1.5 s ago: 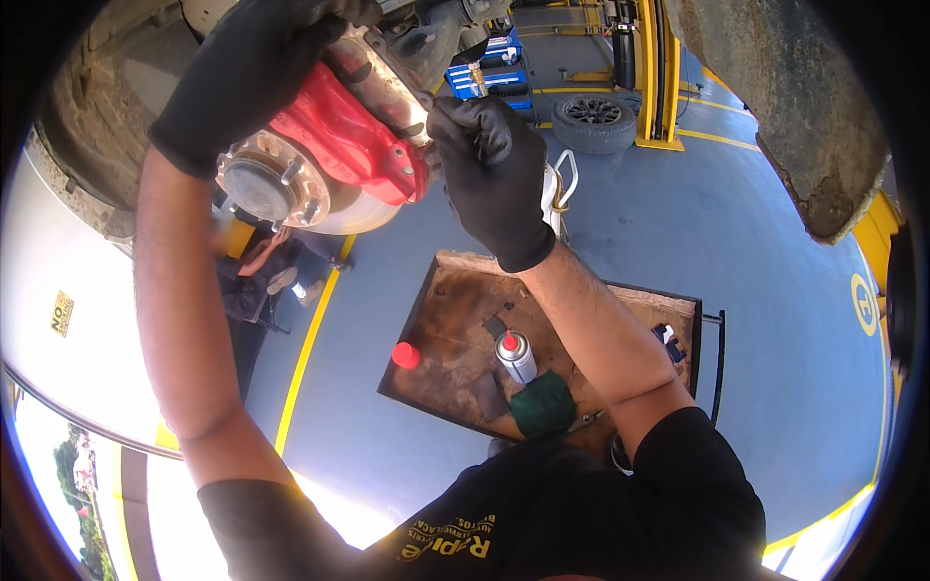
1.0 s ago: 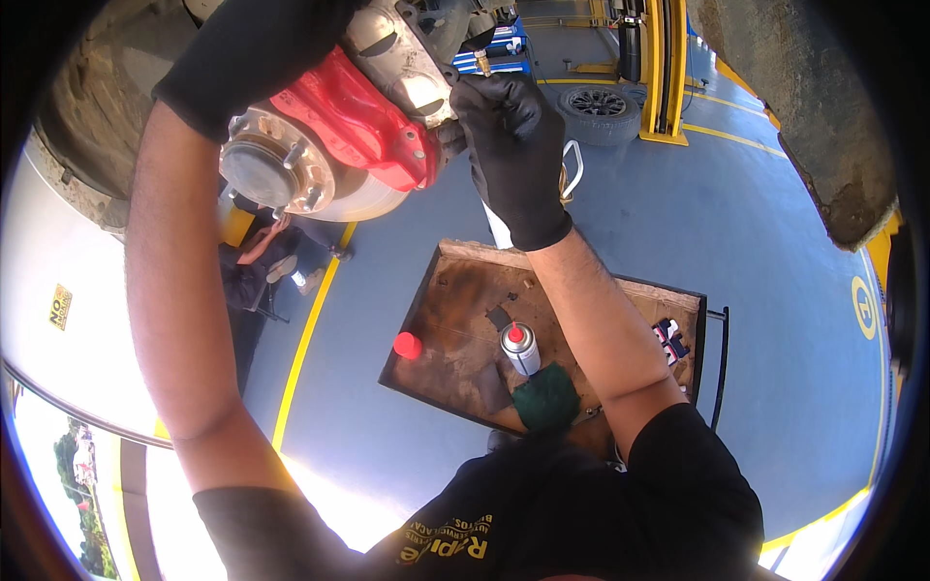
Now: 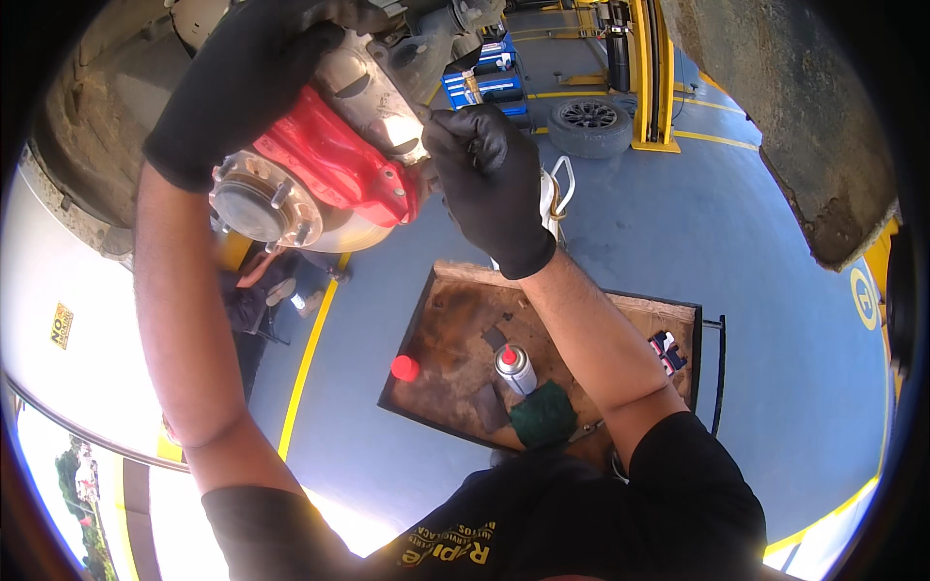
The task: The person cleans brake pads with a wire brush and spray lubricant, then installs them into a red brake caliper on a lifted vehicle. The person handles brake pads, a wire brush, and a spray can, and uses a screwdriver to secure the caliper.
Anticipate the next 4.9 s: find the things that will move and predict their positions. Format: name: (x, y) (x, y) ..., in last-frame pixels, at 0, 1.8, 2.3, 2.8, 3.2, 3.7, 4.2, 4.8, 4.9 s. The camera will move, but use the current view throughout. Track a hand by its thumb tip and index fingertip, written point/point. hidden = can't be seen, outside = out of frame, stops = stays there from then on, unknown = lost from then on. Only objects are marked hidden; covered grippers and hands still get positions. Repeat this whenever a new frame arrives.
metal brake pad: (373, 99) (372, 104) (342, 125) (337, 140) (368, 106) (368, 99) (376, 104) (365, 105) (363, 103)
left hand: (310, 42)/(329, 24) (279, 57)/(324, 37) (199, 117)/(222, 87) (182, 135)/(201, 108) (248, 71)/(291, 47) (306, 48)/(333, 25) (325, 37)/(338, 25) (322, 45)/(344, 19) (316, 47)/(334, 10)
right hand: (426, 144)/(434, 135) (423, 181)/(429, 157) (422, 191)/(420, 147) (405, 194)/(420, 161) (411, 184)/(420, 153) (517, 28)/outside (402, 47)/outside outside outside

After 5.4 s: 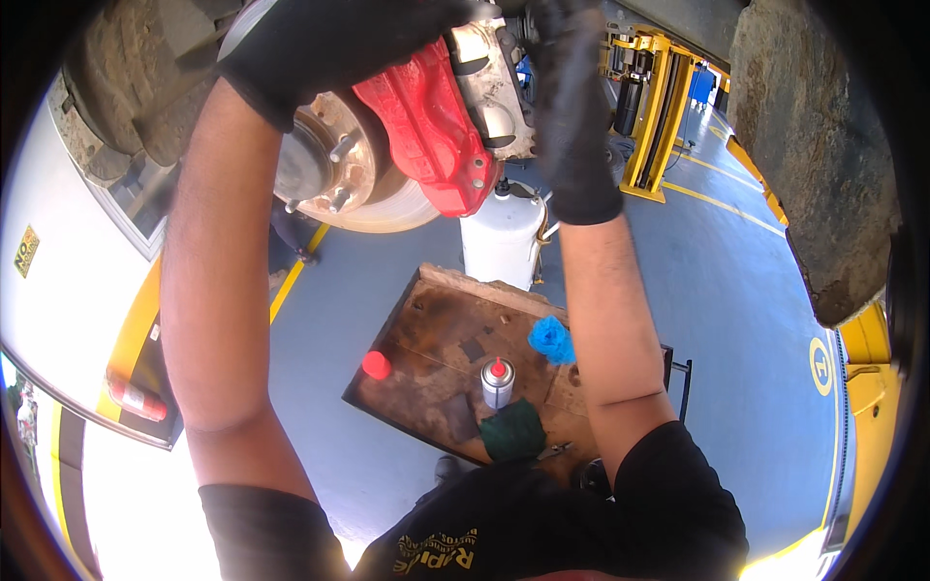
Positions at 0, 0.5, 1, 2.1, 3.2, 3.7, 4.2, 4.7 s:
metal brake pad: (491, 87) (490, 88) (492, 92) (490, 97) (470, 84) (458, 84) (483, 81) hidden
left hand: (460, 7)/outside (452, 5)/outside outside outside outside outside outside outside
right hand: (618, 11)/outside outside outside outside outside outside (541, 4)/outside outside

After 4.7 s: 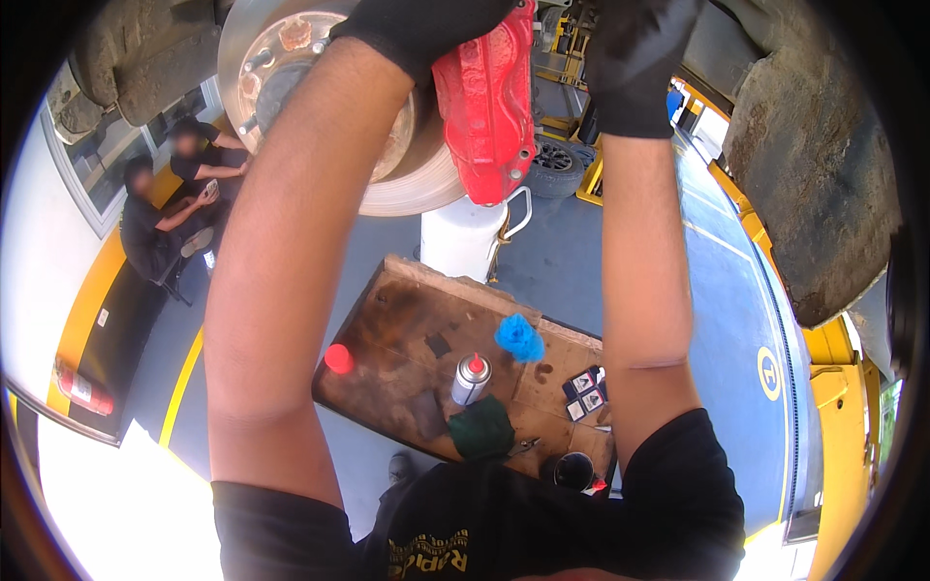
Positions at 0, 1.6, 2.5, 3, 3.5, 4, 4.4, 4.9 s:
pair of metal caliper pins: hidden hidden hidden hidden hidden (448, 401) (375, 399) (365, 404)
left hand: outside outside (430, 381)/(426, 328) (437, 405)/(447, 384) (424, 402)/(434, 384) (445, 410)/(465, 417) (370, 417)/(371, 419) (337, 403)/(336, 400)
right hand: outside outside (713, 440)/(715, 431) unknown

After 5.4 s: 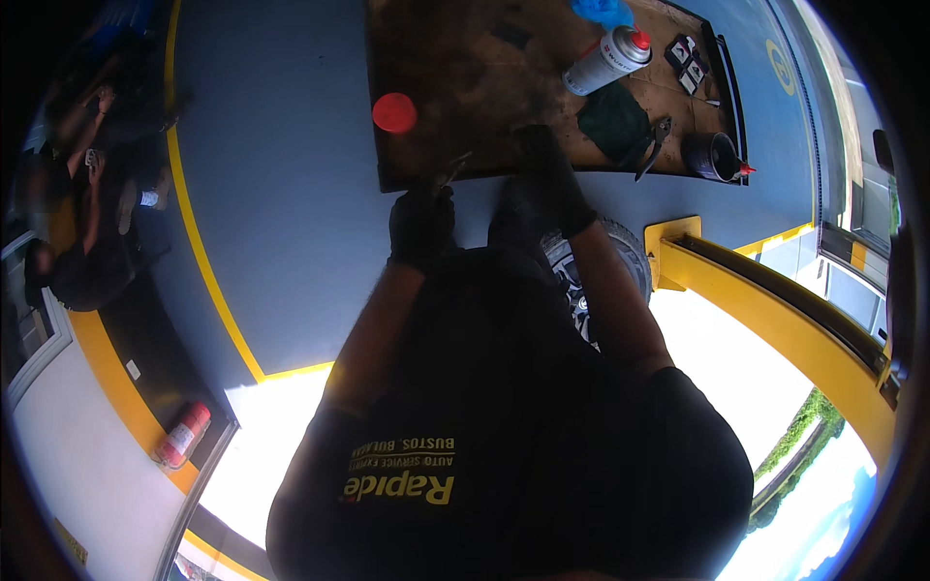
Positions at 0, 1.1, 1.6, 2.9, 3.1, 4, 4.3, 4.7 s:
pair of metal caliper pins: (453, 170) (458, 205) (475, 181) (469, 159) (469, 161) (470, 175) (454, 167) (441, 166)
brown sandpaper sheet: (511, 148) (476, 168) (495, 158) (506, 169) (507, 166) (521, 209) (514, 213) (519, 218)
left hand: (447, 194)/(442, 185) (459, 189)/(466, 191) (473, 184)/(479, 153) (452, 179)/(468, 154) (448, 182)/(465, 164) (427, 192)/(437, 178) (409, 194)/(422, 172) (405, 193)/(407, 179)
right hand: (521, 158)/(515, 134) (459, 168)/(452, 155) (474, 141)/(465, 113) (499, 150)/(477, 122) (523, 153)/(496, 138) (519, 174)/(499, 159) (505, 171)/(488, 150) (477, 174)/(471, 157)

